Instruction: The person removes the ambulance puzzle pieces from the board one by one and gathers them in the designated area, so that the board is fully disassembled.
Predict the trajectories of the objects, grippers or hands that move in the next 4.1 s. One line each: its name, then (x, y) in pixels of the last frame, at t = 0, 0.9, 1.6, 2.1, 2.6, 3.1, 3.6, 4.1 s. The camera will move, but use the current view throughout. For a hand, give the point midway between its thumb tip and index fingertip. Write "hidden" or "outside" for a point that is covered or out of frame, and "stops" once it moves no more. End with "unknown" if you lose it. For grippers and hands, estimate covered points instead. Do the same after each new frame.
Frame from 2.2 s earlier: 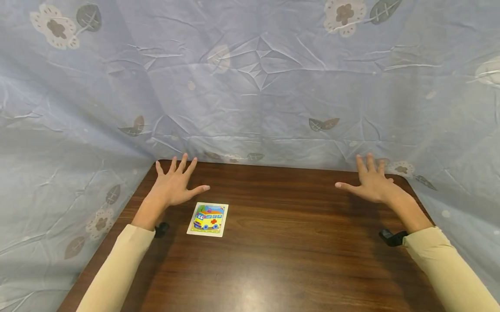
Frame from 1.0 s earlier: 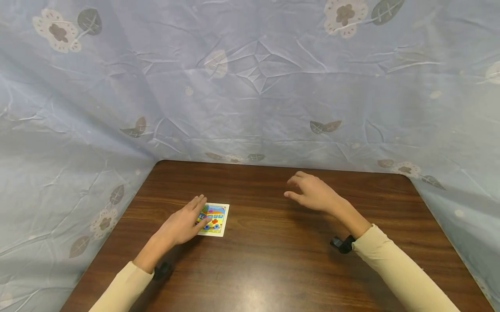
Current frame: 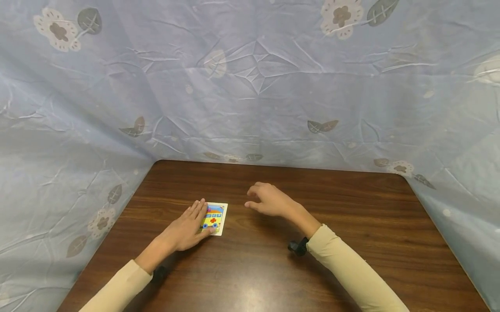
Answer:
blue and orange corner puzzle piece: (219, 210) (219, 210) (219, 210) (218, 209) (218, 208) (218, 208) (217, 204) (235, 198)
right hand: (246, 200) (223, 211) (220, 213) (220, 211) (220, 210) (221, 206) (220, 202) (238, 194)

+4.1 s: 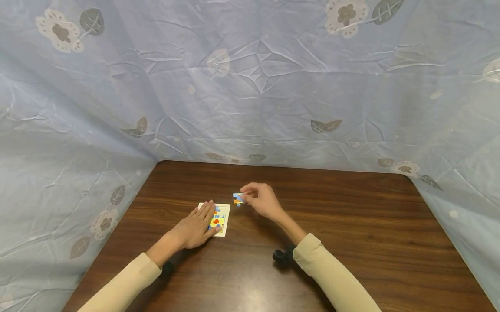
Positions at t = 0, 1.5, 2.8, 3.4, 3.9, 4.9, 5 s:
blue and orange corner puzzle piece: (238, 198) (327, 215) (339, 218) stops
right hand: (241, 195) (328, 212) (341, 215) (341, 216) (339, 206) (249, 196) (241, 199)

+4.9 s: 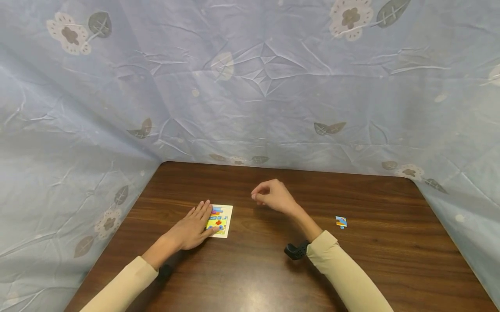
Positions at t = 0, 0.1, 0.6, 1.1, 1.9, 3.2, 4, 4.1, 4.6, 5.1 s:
blue and red edge puzzle piece: (216, 211) (216, 211) (216, 211) (216, 211) (215, 210) (214, 210) (221, 202) (227, 199) (259, 194) (288, 191)
right hand: (252, 197) (244, 200) (221, 209) (217, 211) (218, 210) (218, 211) (223, 204) (228, 201) (261, 190) (290, 188)

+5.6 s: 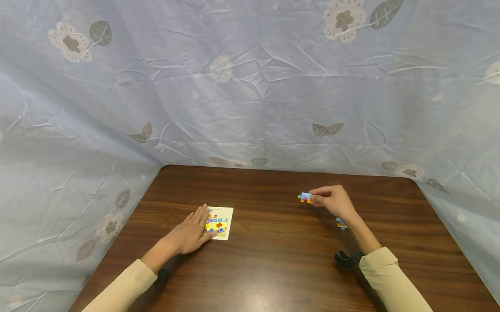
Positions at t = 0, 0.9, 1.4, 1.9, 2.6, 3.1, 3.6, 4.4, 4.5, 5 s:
blue and red edge puzzle piece: (305, 198) (318, 213) (320, 218) stops
right hand: (309, 195) (322, 210) (323, 215) (322, 217) (322, 217) (323, 218) (322, 210) (270, 197) (265, 198) (234, 207)

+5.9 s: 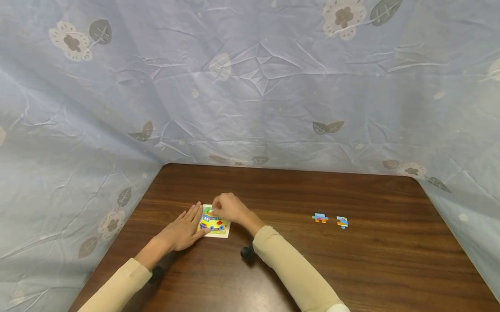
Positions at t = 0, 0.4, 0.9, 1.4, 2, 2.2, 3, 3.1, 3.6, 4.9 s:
green corner puzzle piece: (206, 211) (206, 211) (206, 211) (207, 209) (206, 209) (206, 209) (212, 207) (214, 207) (227, 205) (280, 203)
right hand: (211, 212) (209, 213) (209, 211) (210, 210) (211, 208) (211, 207) (214, 204) (215, 204) (229, 201) (284, 200)

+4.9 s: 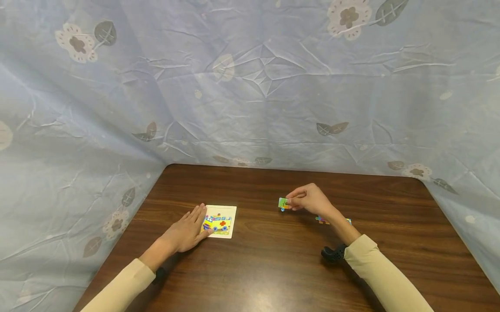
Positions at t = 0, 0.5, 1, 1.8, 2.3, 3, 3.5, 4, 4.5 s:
green corner puzzle piece: (284, 204) (298, 211) (303, 214) stops
right hand: (287, 201) (301, 206) (306, 210) (305, 214) (305, 214) (283, 196) (245, 205) (228, 216) (224, 221)

